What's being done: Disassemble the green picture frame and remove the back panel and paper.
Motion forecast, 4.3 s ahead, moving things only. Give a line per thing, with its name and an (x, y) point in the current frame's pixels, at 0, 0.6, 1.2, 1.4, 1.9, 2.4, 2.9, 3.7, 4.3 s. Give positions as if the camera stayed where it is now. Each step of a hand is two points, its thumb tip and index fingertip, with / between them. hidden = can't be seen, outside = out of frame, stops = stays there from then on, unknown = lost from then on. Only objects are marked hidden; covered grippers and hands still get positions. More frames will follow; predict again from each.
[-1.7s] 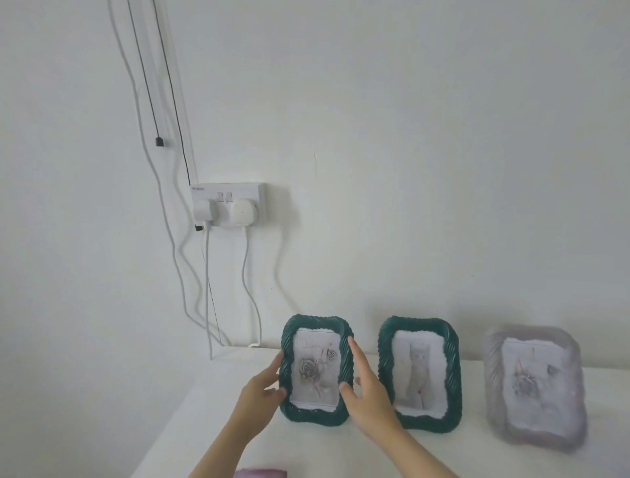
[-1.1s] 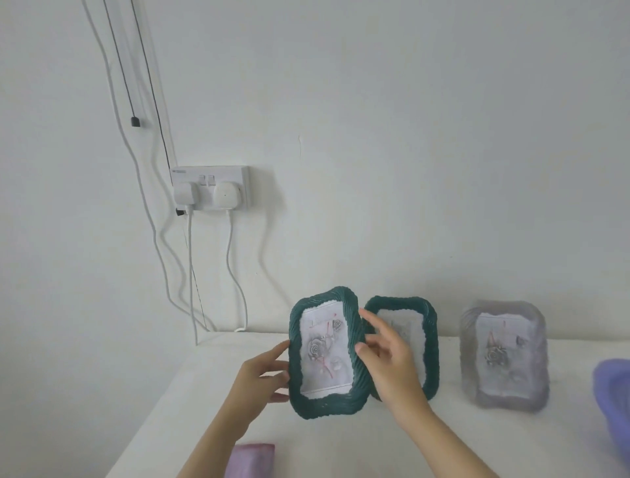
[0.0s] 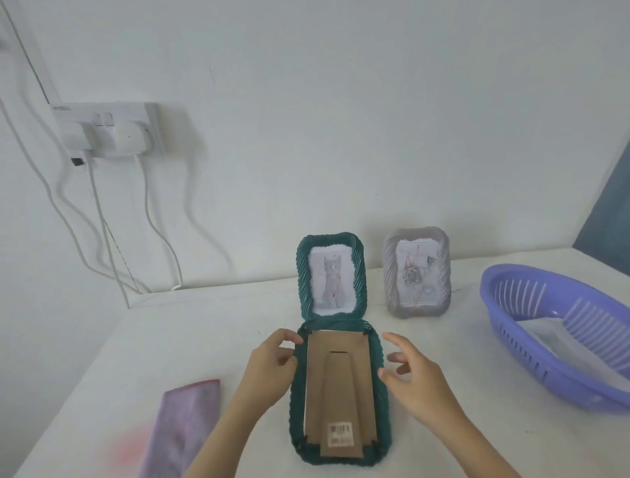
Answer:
green picture frame: (340, 391) (354, 403) (356, 402) (356, 401) (356, 401) (355, 401) (357, 401) (358, 403) (356, 406)
brown cardboard back panel: (340, 391) (354, 400) stops
left hand: (284, 361)/(302, 349) (304, 374)/(309, 363) (351, 425)/(316, 348) (353, 427)/(317, 346) (353, 426)/(314, 343) (354, 423)/(318, 339) (347, 472)/(333, 421) (338, 472)/(347, 466) (354, 431)/(332, 389)
right hand: (377, 369)/(377, 335) (391, 377)/(386, 347) (356, 412)/(366, 337) (360, 409)/(364, 339) (354, 408)/(360, 338) (355, 408)/(360, 336) (394, 456)/(387, 409) (398, 467)/(392, 445) (391, 417)/(387, 383)

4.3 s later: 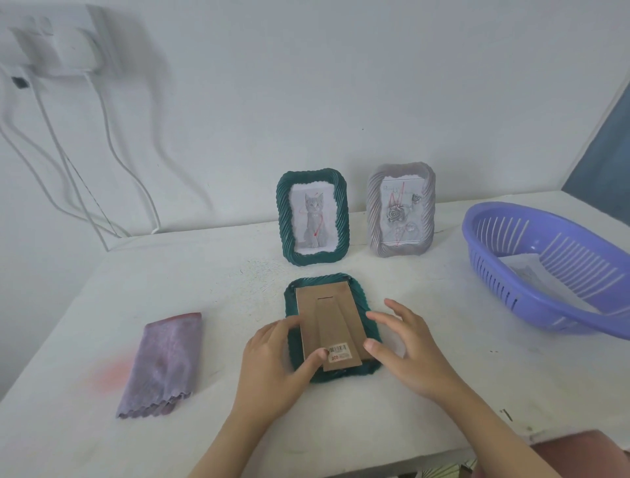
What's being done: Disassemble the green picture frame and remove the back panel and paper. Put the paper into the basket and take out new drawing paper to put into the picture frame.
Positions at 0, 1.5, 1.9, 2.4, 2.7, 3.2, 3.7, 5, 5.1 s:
brown cardboard back panel: (331, 324) (327, 317) (258, 299) (242, 321) (241, 315) stops
paper with flower drawing: hidden hidden (324, 321) (325, 322) (327, 317) (347, 304) (396, 287) (484, 300) (484, 300)
left hand: (326, 349)/(308, 316) (323, 355)/(323, 322) (252, 337)/(252, 298) (231, 346)/(246, 309) (306, 362)/(302, 313) (312, 343)/(317, 305) (368, 297)/(376, 277) (490, 258)/(479, 236) (509, 259)/(501, 231)
right hand: (364, 339)/(362, 311) (347, 359)/(356, 293) (350, 349)/(353, 296) (348, 334)/(352, 297) (345, 330)/(348, 294) (373, 316)/(360, 304) (468, 282)/(455, 269) (538, 269)/(525, 261) (553, 257)/(537, 250)

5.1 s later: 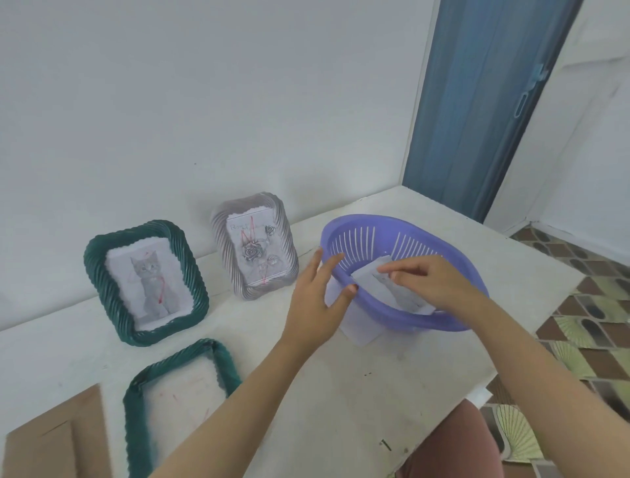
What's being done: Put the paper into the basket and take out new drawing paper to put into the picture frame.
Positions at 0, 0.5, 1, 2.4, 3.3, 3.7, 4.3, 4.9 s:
brown cardboard back panel: (57, 446) (57, 446) (57, 446) (57, 446) (57, 446) (57, 446) (62, 462) (61, 465)
paper with cat drawing: (389, 286) (391, 283) (398, 260) (169, 437) (140, 448) (114, 461) stops
left hand: (354, 284)/(344, 255) (362, 288)/(356, 268) (358, 278)/(355, 249) (151, 424)/(155, 400) (142, 445)/(148, 376) (62, 450)/(27, 417) outside/(23, 458) outside/(9, 451)
right hand: (389, 272)/(375, 268) (414, 305)/(401, 263) (422, 252)/(405, 222) (223, 404)/(210, 382) (199, 407)/(199, 367) (198, 401)/(190, 370) (186, 415)/(188, 376) (135, 423)/(127, 393)

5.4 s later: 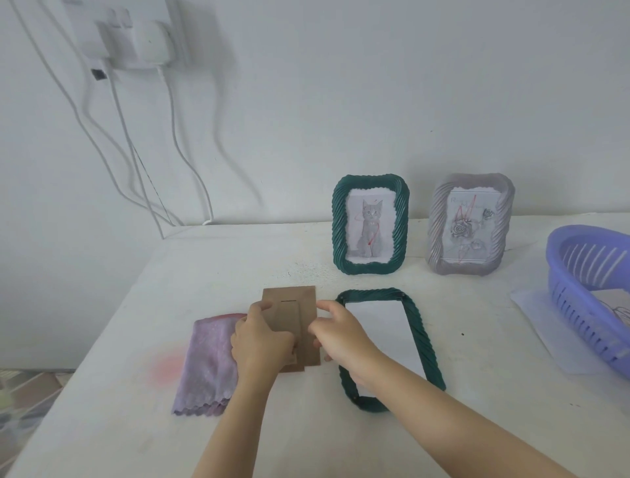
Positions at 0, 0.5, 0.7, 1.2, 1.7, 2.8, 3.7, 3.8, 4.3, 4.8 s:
brown cardboard back panel: (289, 327) (283, 316) (288, 306) (383, 337) (394, 344) (390, 347) stops
left hand: (289, 341)/(271, 302) (258, 324)/(264, 290) (262, 311)/(266, 275) (345, 351)/(345, 315) (362, 407)/(349, 328) (362, 406)/(347, 329) (360, 395)/(357, 343) (360, 395)/(358, 345) (350, 386)/(357, 355) (349, 384)/(360, 357)
right hand: (314, 324)/(312, 297) (317, 317)/(312, 293) (322, 313)/(314, 289) (404, 338)/(399, 312) (412, 345)/(412, 320) (409, 347)/(406, 322) (406, 344)/(405, 320) (406, 343)/(405, 320) (403, 343)/(406, 319) (388, 381)/(404, 321)

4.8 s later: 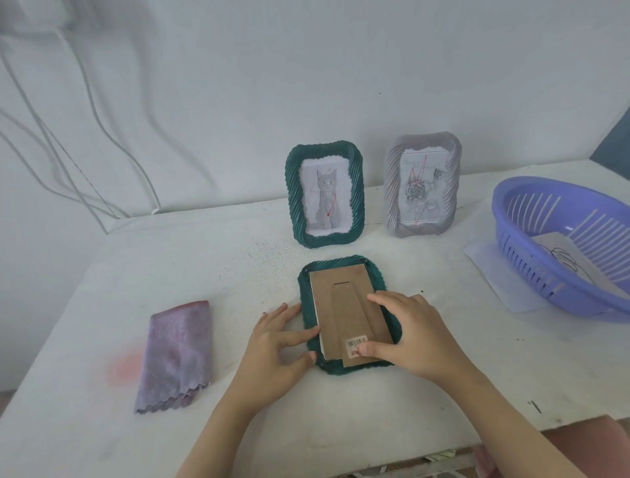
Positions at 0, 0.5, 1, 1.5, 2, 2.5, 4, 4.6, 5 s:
left hand: (316, 354)/(326, 326) (344, 336)/(329, 284) (344, 339)/(330, 285) (347, 315)/(309, 260) (348, 316)/(316, 264) (346, 315)/(316, 264) (340, 372)/(335, 335) (335, 368)/(333, 343) (331, 345)/(333, 326)
right hand: (354, 345)/(366, 286) (355, 346)/(364, 287) (371, 295)/(372, 266) (348, 294)/(360, 249) (349, 295)/(357, 250) (349, 297)/(353, 259) (393, 351)/(378, 324) (390, 344)/(383, 329) (387, 343)/(377, 311)

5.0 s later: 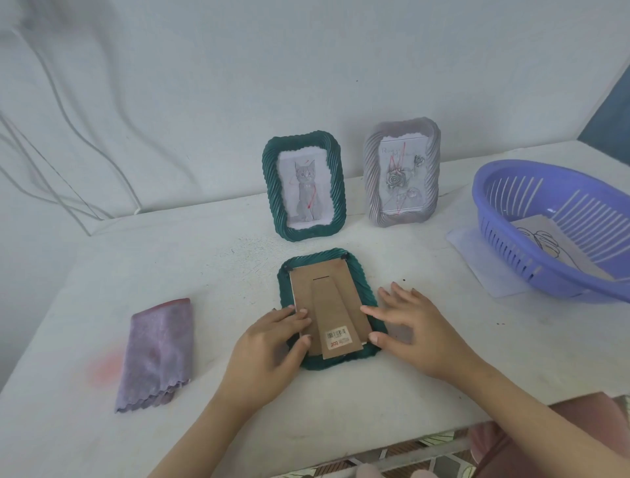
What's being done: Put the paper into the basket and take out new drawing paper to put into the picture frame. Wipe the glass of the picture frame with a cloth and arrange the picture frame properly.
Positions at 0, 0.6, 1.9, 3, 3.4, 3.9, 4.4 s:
green picture frame: (330, 309) (310, 281) (320, 318) stops
paper with cat drawing: hidden hidden (314, 322) (297, 325) stops
purple cloth: (157, 355) (157, 355) (169, 350) (326, 334) (313, 297) (321, 347) (313, 290)
left hand: (308, 337)/(312, 318) (327, 275)/(314, 249) (152, 333)/(153, 288) (309, 364)/(285, 297) (309, 372)/(283, 299) stops
right hand: (365, 333)/(356, 301) (384, 271)/(352, 255) (359, 327)/(352, 305) (346, 320)/(332, 284) (310, 312)/(307, 277) (329, 359)/(308, 332) (311, 297)/(306, 270)

